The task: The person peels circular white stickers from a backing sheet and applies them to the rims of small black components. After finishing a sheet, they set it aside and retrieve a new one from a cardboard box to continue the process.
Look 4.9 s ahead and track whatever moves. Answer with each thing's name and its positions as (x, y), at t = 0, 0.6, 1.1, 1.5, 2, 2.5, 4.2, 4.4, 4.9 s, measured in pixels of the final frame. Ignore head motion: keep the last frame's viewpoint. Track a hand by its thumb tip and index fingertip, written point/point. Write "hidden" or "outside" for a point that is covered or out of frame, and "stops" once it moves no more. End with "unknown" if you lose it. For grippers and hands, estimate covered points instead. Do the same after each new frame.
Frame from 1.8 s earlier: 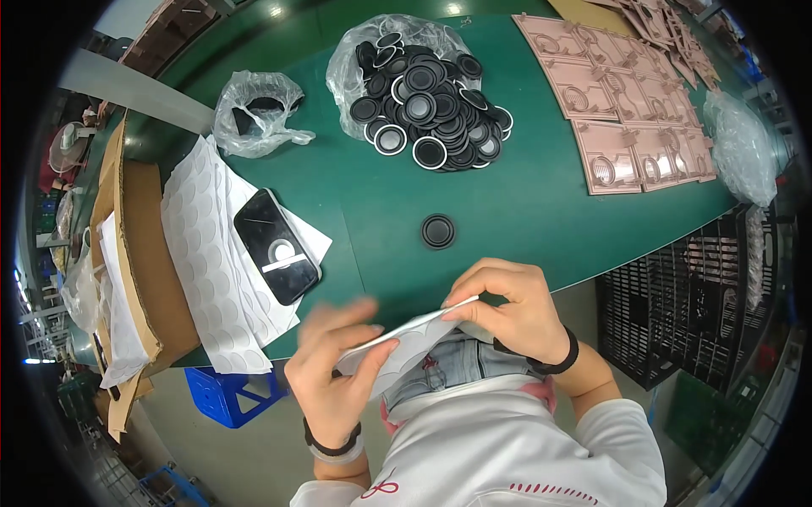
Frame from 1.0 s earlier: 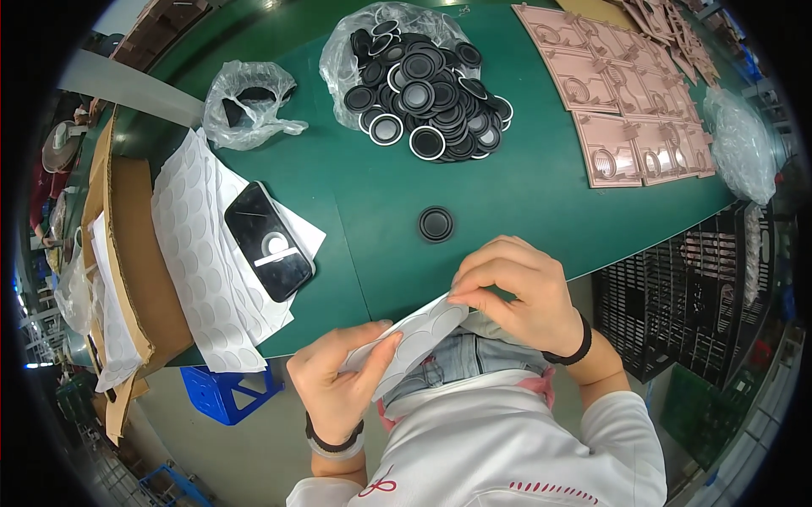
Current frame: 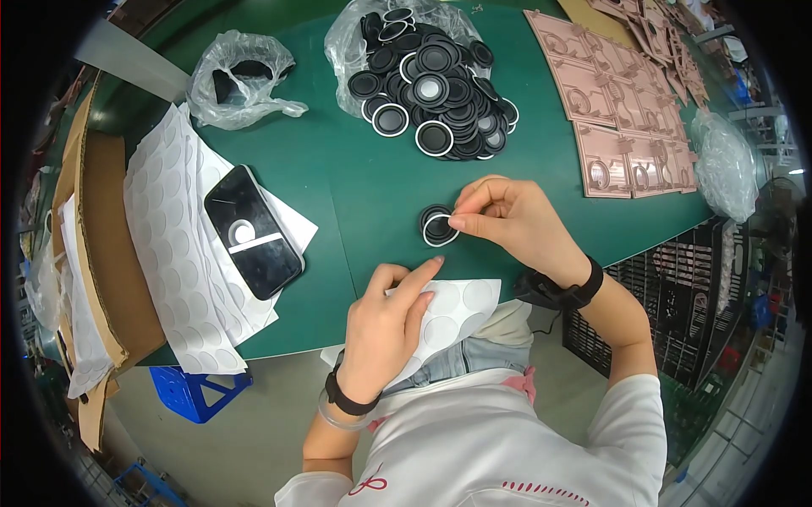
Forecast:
round black disc: (436, 222) (436, 222) (436, 222) (436, 222) (438, 223) (439, 225) (446, 90) stops
left hand: (426, 299)/(437, 264) (430, 289)/(435, 250) (428, 288)/(434, 251) (427, 289)/(428, 243) (429, 288)/(421, 233) (430, 288)/(423, 237) (433, 298)/(405, 278) (433, 299)/(407, 298) (437, 301)/(410, 305)
right hand: (456, 222)/(460, 218) (451, 216)/(456, 213) (459, 227)/(458, 211) (457, 232)/(454, 192) (448, 241)/(437, 200) (456, 245)/(445, 217) (464, 281)/(458, 262) (464, 290)/(462, 275) (463, 292)/(469, 279)

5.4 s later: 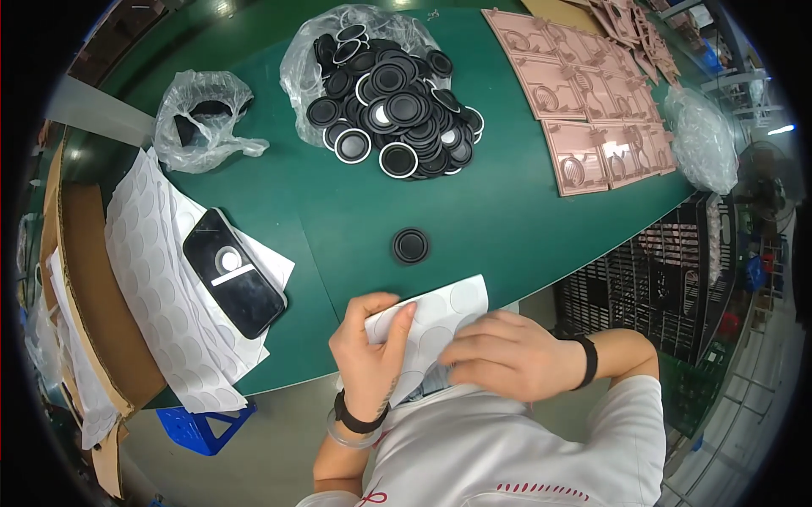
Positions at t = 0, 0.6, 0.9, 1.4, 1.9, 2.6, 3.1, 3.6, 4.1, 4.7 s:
white sticker backing sheet: (429, 324) (440, 324) (440, 324) (441, 323) (441, 325) (440, 321) (440, 322) (435, 324) (434, 328) (416, 347)
white ring sticker: hidden (412, 249) (412, 248) (411, 246) (411, 245) (411, 243) (409, 243) (402, 169) (396, 91) (396, 91)
round black disc: (410, 246) (410, 246) (410, 246) (410, 246) (411, 245) (411, 243) (409, 243) (440, 118) (396, 91) (396, 91)
left hand: (408, 307)/(392, 306) (415, 309)/(403, 283) (419, 302)/(405, 269) (420, 301)/(404, 266) (420, 300)/(398, 258) (421, 294)/(392, 254) (424, 303)/(412, 276) (417, 304)/(408, 286) (405, 314)/(399, 305) (410, 311)/(394, 309)
right hand: (462, 364)/(464, 361) (425, 240)/(431, 234) (423, 240)/(429, 234) (433, 250)/(426, 231) (429, 256)/(409, 217) (430, 261)/(422, 239) (430, 250)/(430, 245) (460, 132)/(462, 121) (429, 157)/(427, 140) (410, 317)/(410, 306)

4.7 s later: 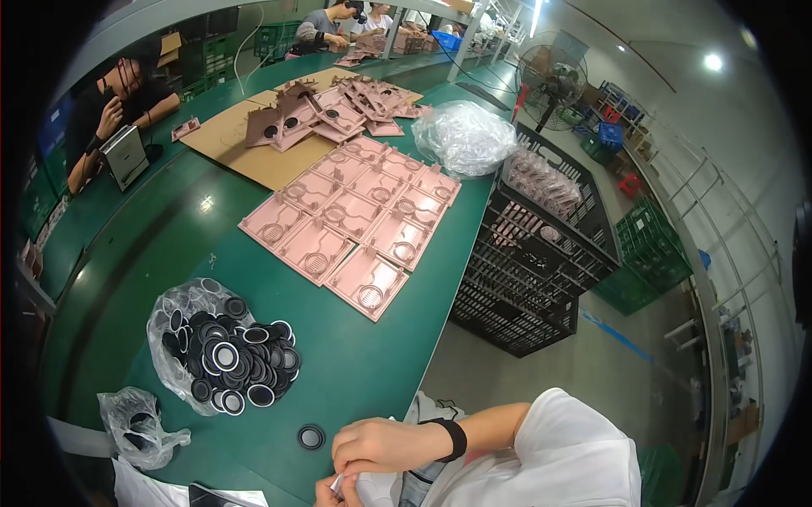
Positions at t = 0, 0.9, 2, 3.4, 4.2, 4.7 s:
white sticker backing sheet: (374, 487) (361, 473) (365, 482) (367, 465) stops
left hand: (349, 471)/(343, 475) (338, 466)/(335, 464) (335, 471)/(341, 467) (333, 467)/(323, 451) (333, 467)/(314, 447) (336, 466)/(307, 442)
right hand: (350, 475)/(345, 468) (343, 455)/(336, 447) (370, 466)/(365, 464) (322, 421)/(321, 414) (331, 427)/(309, 421) (333, 439)/(307, 432)

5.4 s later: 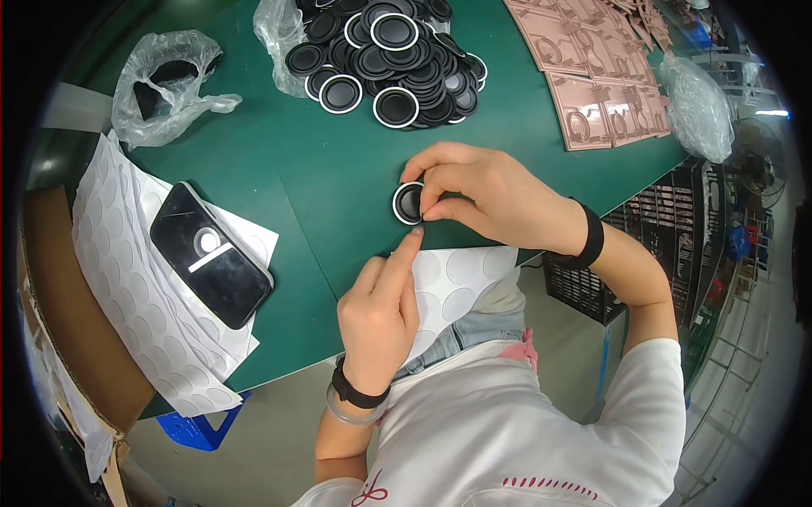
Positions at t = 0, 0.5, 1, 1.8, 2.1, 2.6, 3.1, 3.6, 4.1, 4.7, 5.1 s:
white sticker backing sheet: (444, 286) (445, 294) (434, 292) (407, 328) (422, 332) (428, 352) (434, 342) (413, 325) (445, 307) (448, 301) (449, 300)
white ring sticker: (412, 203) (397, 152) (376, 87) stops
round black disc: (412, 203) (445, 59) (376, 87) stops
left hand: (403, 268)/(415, 236) (402, 262)/(410, 232) (383, 267)/(384, 243) (397, 358)/(370, 335) (412, 370)/(389, 345) (411, 362)/(400, 354) (415, 344)/(404, 336) (392, 321)/(377, 310) (425, 292)/(409, 248) (429, 287)/(404, 233) (429, 286)/(404, 230)
right hand: (434, 214)/(439, 206) (471, 71)/(476, 56) (524, 242)/(533, 228) (456, 327)/(454, 307) (464, 330)/(465, 312) (470, 324)/(472, 312) (476, 304)/(480, 296) (490, 357)/(495, 354) (423, 199)/(425, 191) (428, 202)/(426, 188) (434, 206)/(425, 184)

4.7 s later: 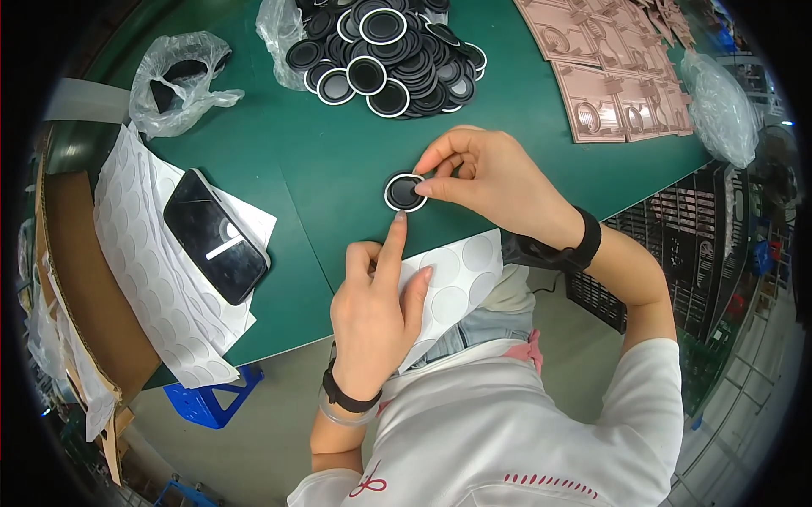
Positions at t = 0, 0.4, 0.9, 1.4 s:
left hand: (423, 274)/(399, 218) (424, 273)/(399, 216) (428, 271)/(391, 211) (426, 265)/(380, 204)
right hand: (423, 188)/(423, 174) (431, 193)/(423, 170) (419, 211)/(394, 180) (423, 212)/(402, 187)

